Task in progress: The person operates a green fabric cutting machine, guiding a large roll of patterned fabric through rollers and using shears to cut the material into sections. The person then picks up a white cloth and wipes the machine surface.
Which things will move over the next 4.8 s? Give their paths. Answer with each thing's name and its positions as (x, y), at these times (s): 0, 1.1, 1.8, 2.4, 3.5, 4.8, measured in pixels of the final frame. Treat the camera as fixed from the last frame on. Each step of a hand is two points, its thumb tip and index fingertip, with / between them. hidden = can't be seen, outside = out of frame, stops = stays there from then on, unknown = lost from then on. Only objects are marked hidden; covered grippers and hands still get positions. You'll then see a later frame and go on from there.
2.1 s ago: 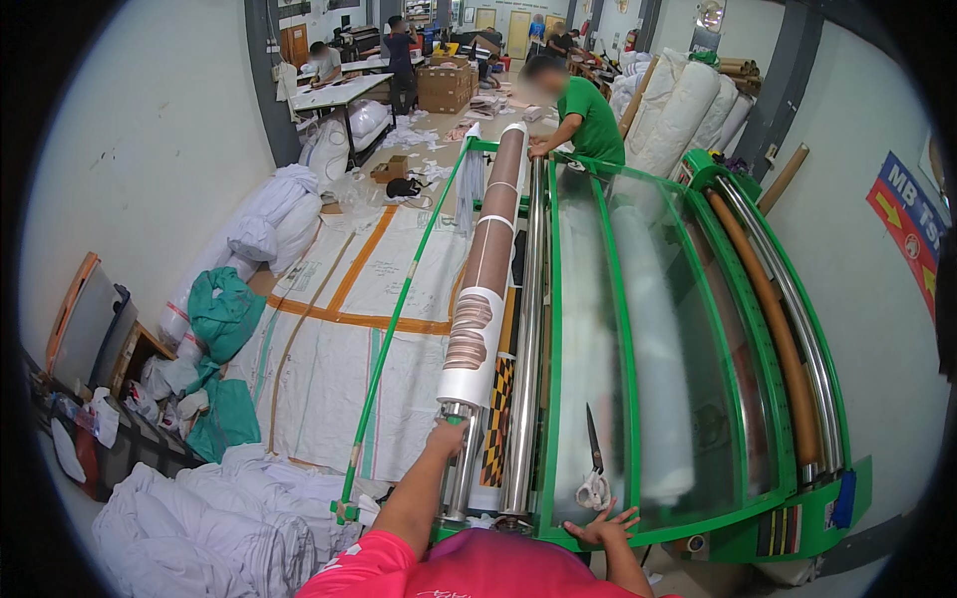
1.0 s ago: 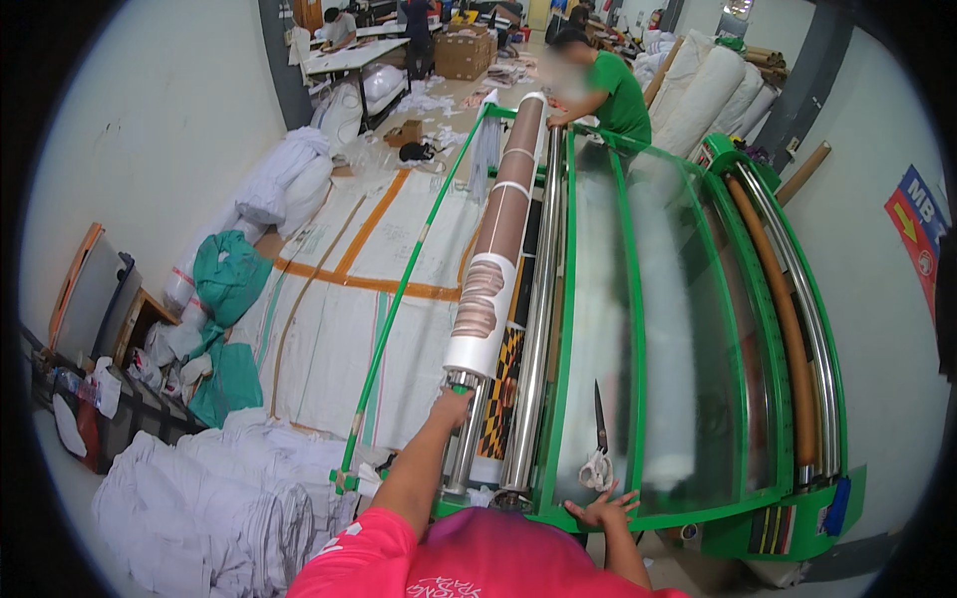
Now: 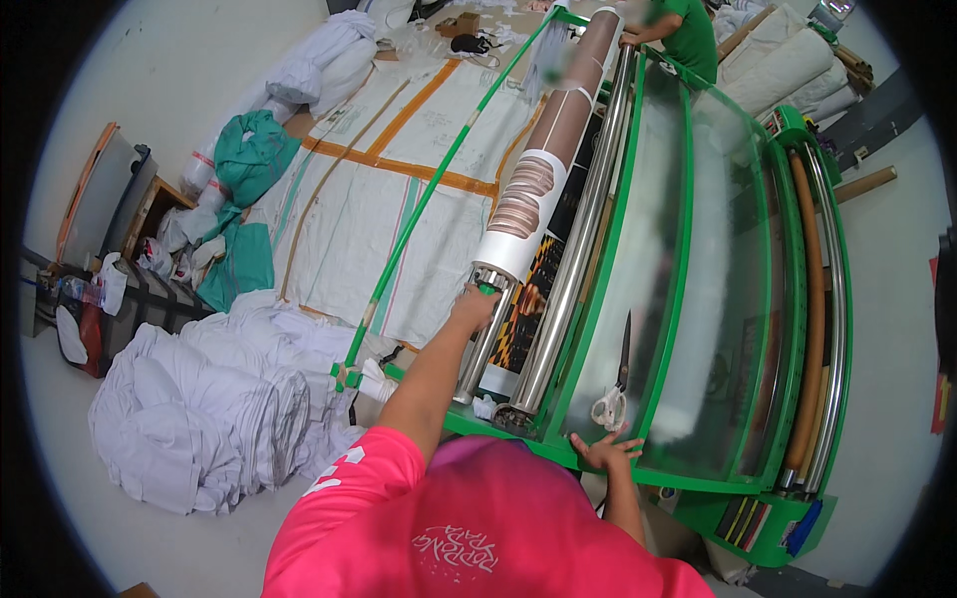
roll of brown patterned printed paper: (547, 149) (554, 135) stops
left hand: (488, 316)/(496, 296) (490, 319)/(495, 295) (490, 320)/(496, 295) (487, 320)/(495, 298) (477, 366)/(460, 324) (479, 370)/(458, 324)

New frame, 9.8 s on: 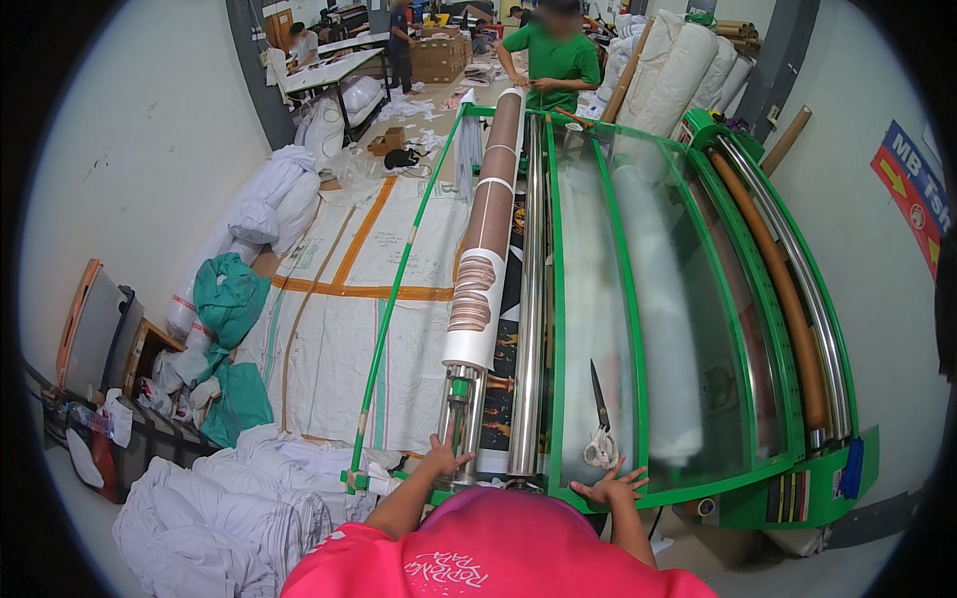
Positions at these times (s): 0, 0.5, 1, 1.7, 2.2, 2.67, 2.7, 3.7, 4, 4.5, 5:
left hand: (476, 455)/(447, 418) (476, 456)/(448, 418) (477, 456)/(449, 418) (477, 444)/(448, 412) (479, 435)/(458, 408) (472, 428)/(446, 395) (474, 426)/(448, 394) (473, 409)/(454, 408) stops

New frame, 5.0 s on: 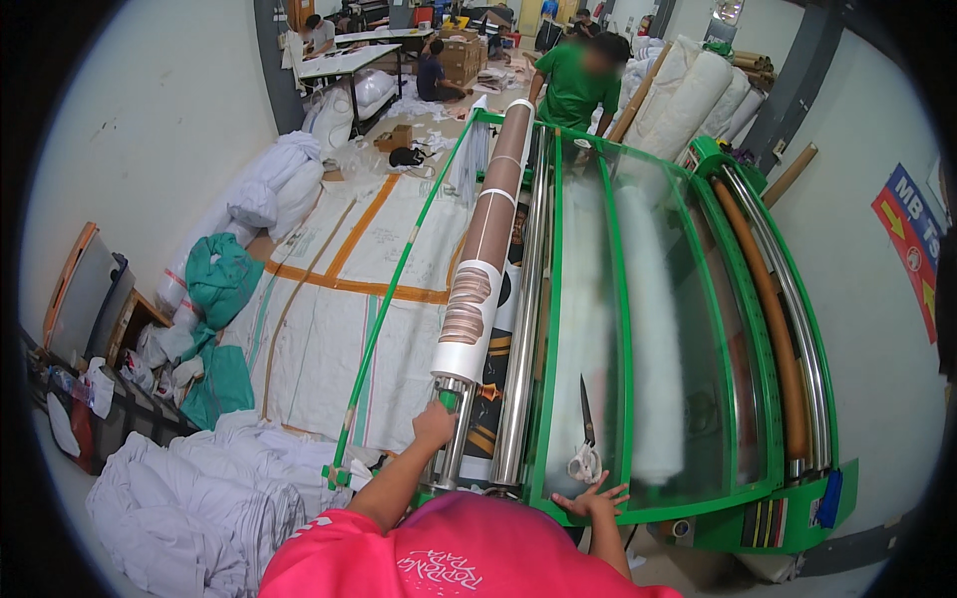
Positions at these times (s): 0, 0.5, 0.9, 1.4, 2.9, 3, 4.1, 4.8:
roll of brown patterned printed paper: (484, 244) (483, 242) (484, 242) (486, 243) (420, 319) (418, 320) (439, 352) (439, 353)
left hand: (457, 416)/(437, 409) (457, 415)/(436, 409) (457, 415)/(435, 409) (459, 411)/(436, 405) (388, 457)/(377, 460) (387, 458)/(376, 461) (438, 493)/(424, 497) (442, 491)/(431, 496)

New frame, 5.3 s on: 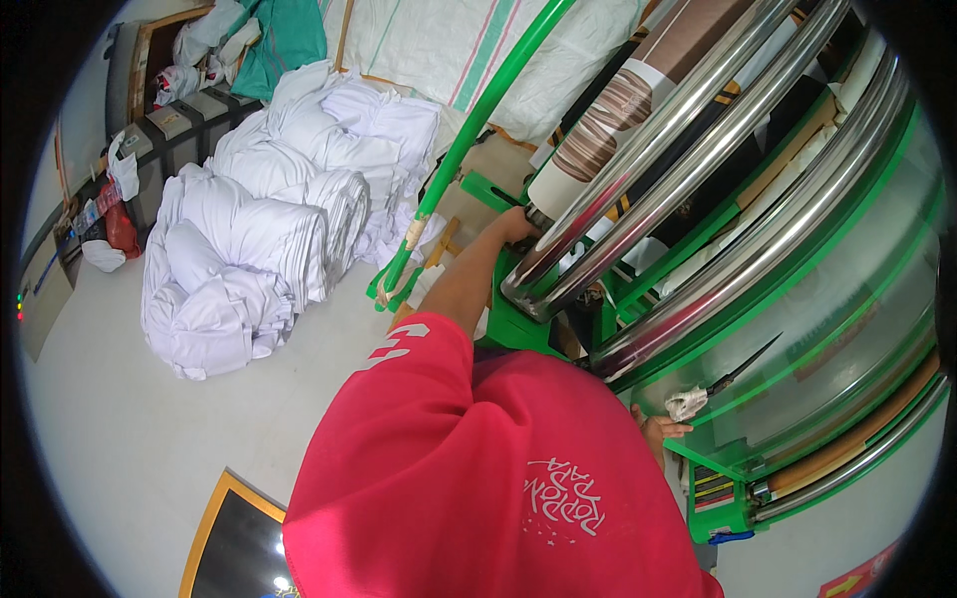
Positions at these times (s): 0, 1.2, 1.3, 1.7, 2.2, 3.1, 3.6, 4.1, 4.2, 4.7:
roll of brown patterned printed paper: (640, 82) (645, 89) (649, 84) (646, 87) (640, 93) (648, 93) (649, 97) (645, 80) (646, 71) (806, 213)
left hand: (541, 237)/(530, 220) (540, 235)/(551, 219) (538, 234)/(550, 219) (535, 244)/(546, 230) (533, 237)/(546, 222) (543, 244)/(553, 230) (549, 236)/(553, 224) (530, 230)/(530, 213) (523, 213)/(517, 200) (630, 279)/(656, 262)
right hand: (639, 401)/(673, 423) (629, 411)/(668, 428) (631, 408)/(668, 427) (629, 410)/(662, 429) (635, 408)/(672, 427) (637, 413)/(673, 430) (636, 413)/(674, 428) (632, 400)/(680, 417) (631, 396)/(682, 412) (633, 378)/(695, 395)

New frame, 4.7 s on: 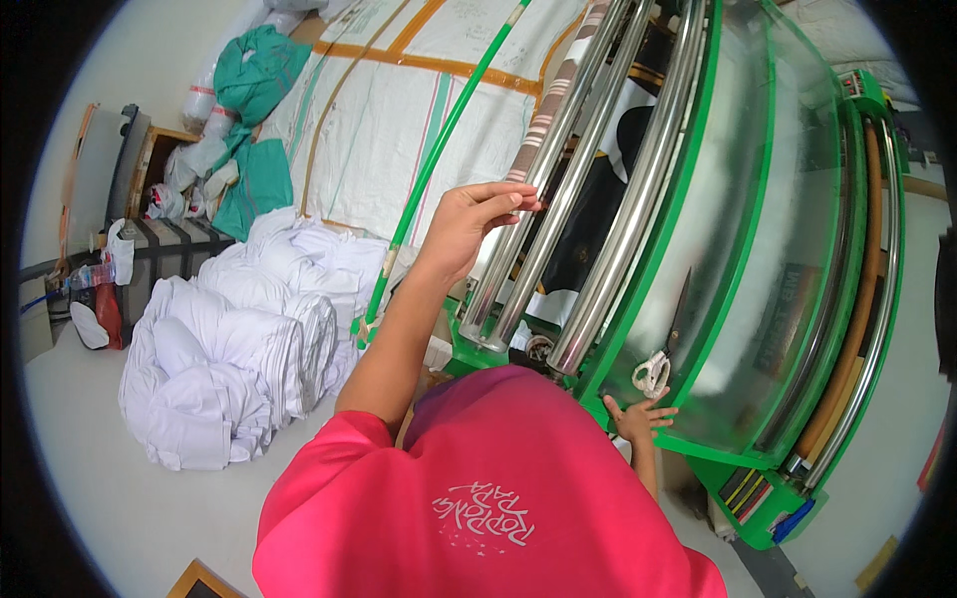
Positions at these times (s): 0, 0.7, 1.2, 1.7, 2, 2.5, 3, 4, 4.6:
roll of brown patterned printed paper: (553, 102) (553, 102) (553, 102) (553, 102) (553, 102) (543, 119) (562, 90) (569, 75) (559, 98)
left hand: (516, 199)/(530, 193) (570, 333)/(600, 317) (565, 342)/(589, 336) (564, 370)/(566, 376) (501, 260)/(506, 258) (484, 262)/(461, 248) (481, 262)/(473, 254) (480, 255)/(482, 252) (511, 245)/(495, 246)

